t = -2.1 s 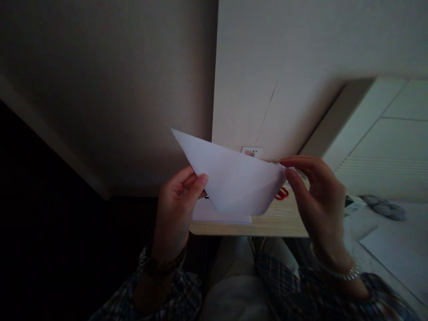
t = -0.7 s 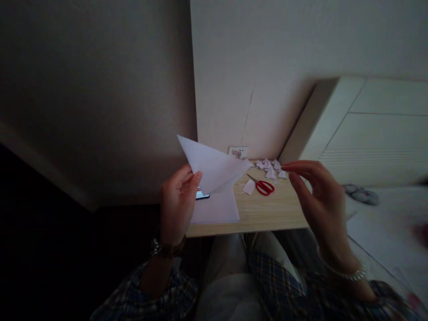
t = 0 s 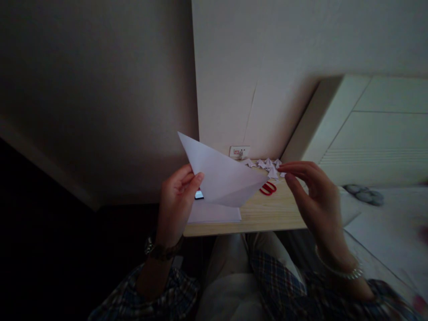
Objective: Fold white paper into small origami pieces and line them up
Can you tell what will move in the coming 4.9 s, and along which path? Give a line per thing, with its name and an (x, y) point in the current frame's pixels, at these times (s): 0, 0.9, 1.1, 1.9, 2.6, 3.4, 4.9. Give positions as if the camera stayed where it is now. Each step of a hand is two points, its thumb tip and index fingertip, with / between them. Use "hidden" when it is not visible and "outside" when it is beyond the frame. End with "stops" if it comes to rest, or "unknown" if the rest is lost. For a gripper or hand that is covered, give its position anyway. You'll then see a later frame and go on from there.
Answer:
creased white origami paper: (223, 176) (241, 196) (244, 206) (242, 204) (240, 207) (242, 210) (235, 212)
left hand: (206, 173)/(208, 163) (230, 188)/(239, 192) (232, 192)/(242, 196) (236, 189)/(240, 190) (233, 189)/(239, 193) (237, 189)/(241, 192) (230, 191)/(229, 198)
right hand: (286, 174)/(279, 171) (245, 185)/(247, 174) (238, 187)/(241, 181) (242, 182)/(243, 181) (238, 185)/(240, 183) (242, 184)/(245, 183) (243, 178)/(244, 183)

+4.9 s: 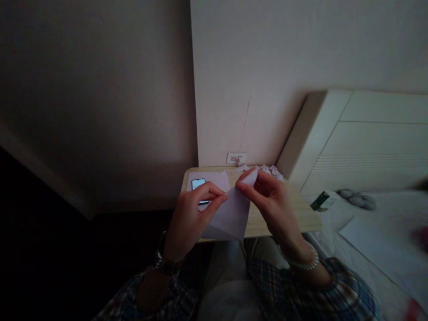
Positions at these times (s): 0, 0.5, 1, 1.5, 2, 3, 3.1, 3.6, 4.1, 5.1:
creased white origami paper: (231, 214) (231, 217) (234, 216) (235, 213) (239, 206) (242, 216) (242, 203) (249, 199) (245, 194) (237, 193)
left hand: (226, 196)/(225, 202) (227, 195)/(227, 201) (229, 196)/(229, 201) (229, 195)/(228, 200) (233, 193)/(233, 196) (250, 189)/(251, 189) (245, 184)/(249, 187) (244, 190)/(239, 201) (239, 183)/(236, 191) (225, 178)/(225, 183)
right hand: (237, 183)/(239, 187) (240, 181)/(244, 186) (243, 180)/(247, 185) (247, 177)/(252, 186) (250, 174)/(253, 178) (255, 182)/(256, 187) (256, 181)/(257, 185) (259, 178)/(258, 181) (255, 186)/(257, 193) (255, 193)/(256, 197)

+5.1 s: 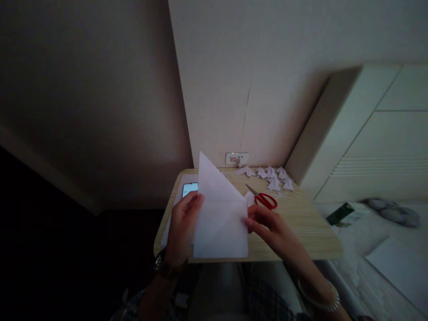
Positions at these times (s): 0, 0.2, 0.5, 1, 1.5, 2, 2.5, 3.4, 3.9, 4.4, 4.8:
creased white origami paper: (219, 217) (226, 214) (225, 211) (232, 225) (233, 230) (235, 233) (235, 233) (231, 233) (226, 221) (229, 217) (229, 216)
left hand: (204, 196)/(206, 200) (207, 196)/(203, 191) (204, 196)/(179, 172) (225, 209)/(228, 208) (231, 214)/(234, 220) (230, 216)/(234, 222) (229, 216)/(233, 222) (223, 216)/(227, 222) (213, 205)/(214, 207) (215, 200)/(215, 198) (217, 199)/(217, 197)
right hand: (243, 219)/(246, 224) (248, 213)/(252, 220) (253, 207)/(252, 214) (247, 206)/(244, 213) (236, 209)/(236, 215) (239, 211)/(239, 217) (240, 211)/(240, 217) (243, 211)/(243, 217) (252, 202)/(253, 206) (256, 208)/(247, 203) (252, 213)/(239, 202)

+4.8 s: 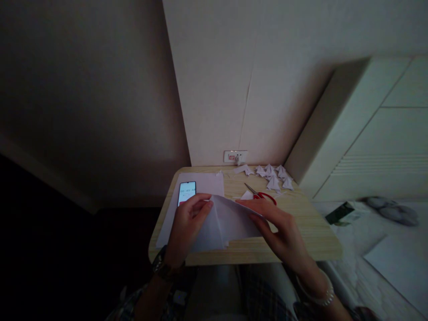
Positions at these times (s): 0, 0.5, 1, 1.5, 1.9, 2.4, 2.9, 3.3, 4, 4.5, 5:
creased white origami paper: (225, 220) (218, 208) (227, 212) (239, 226) (240, 216) (239, 206) (238, 202) (251, 207) (248, 213) (245, 204) (242, 203)
left hand: (213, 202)/(213, 199) (201, 196)/(201, 194) (209, 197)/(210, 194) (225, 209)/(228, 200) (215, 224)/(217, 226) (214, 203)/(221, 206) (222, 207)/(216, 204) (237, 219)/(231, 219) (245, 234)/(239, 233) (242, 218)/(235, 228) (243, 214)/(235, 215)
right hand: (250, 217)/(237, 206) (261, 206)/(255, 192) (259, 215)/(254, 201) (263, 233)/(253, 234) (261, 224)/(254, 221) (263, 219)/(256, 217) (273, 223)/(262, 216) (299, 227)/(291, 228) (297, 211)/(297, 228) (285, 202)/(281, 209) (278, 197)/(275, 204)

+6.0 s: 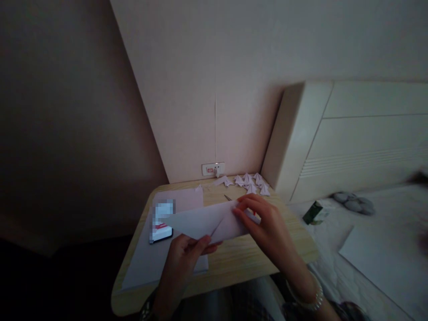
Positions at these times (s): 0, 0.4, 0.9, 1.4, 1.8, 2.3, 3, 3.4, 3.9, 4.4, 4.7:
creased white origami paper: (213, 222) (207, 216) (202, 211) (202, 216) (201, 218) (202, 211) (207, 219) (206, 218) (210, 218) stops
left hand: (215, 232)/(210, 240) (208, 225)/(207, 232) (203, 226)/(204, 241) (207, 235)/(211, 230) (208, 231)/(209, 241) (201, 226)/(191, 233) (190, 222)/(188, 218) (188, 217)/(187, 214) (192, 218)/(191, 215) stops
right hand: (234, 207)/(235, 215) (233, 202)/(233, 210) (229, 198)/(230, 206) (231, 200)/(232, 206) (229, 202)/(229, 207) (228, 203)/(231, 206) (215, 218)/(220, 225) (213, 221)/(219, 231) (212, 226)/(213, 220) (213, 226)/(215, 216) (217, 220)/(225, 211)

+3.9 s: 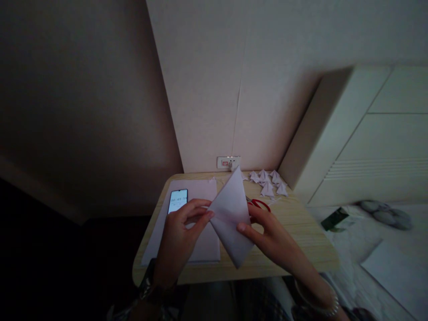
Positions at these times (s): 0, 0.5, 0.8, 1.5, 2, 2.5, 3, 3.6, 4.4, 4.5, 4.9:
creased white origami paper: (232, 215) (234, 215) (233, 215) (227, 212) (229, 207) (230, 208) (226, 205) (228, 202) (233, 212) (234, 212) (229, 216)
left hand: (214, 213)/(213, 209) (214, 213)/(214, 210) (215, 213)/(214, 211) (211, 210)/(206, 212) (212, 210)/(206, 217) (213, 214)/(208, 222) (208, 209)/(204, 214) (215, 212)/(206, 212) (223, 219)/(215, 219) (224, 220)/(216, 217) (223, 223)/(216, 218)
right hand: (234, 223)/(233, 217) (236, 224)/(237, 213) (241, 218)/(250, 210) (240, 221)/(240, 227) (239, 224)/(247, 234) (247, 218)/(255, 230) (247, 214)/(249, 220) (257, 205)/(260, 214) (261, 210)/(267, 196) (261, 210)/(266, 199) (255, 213)/(260, 209)

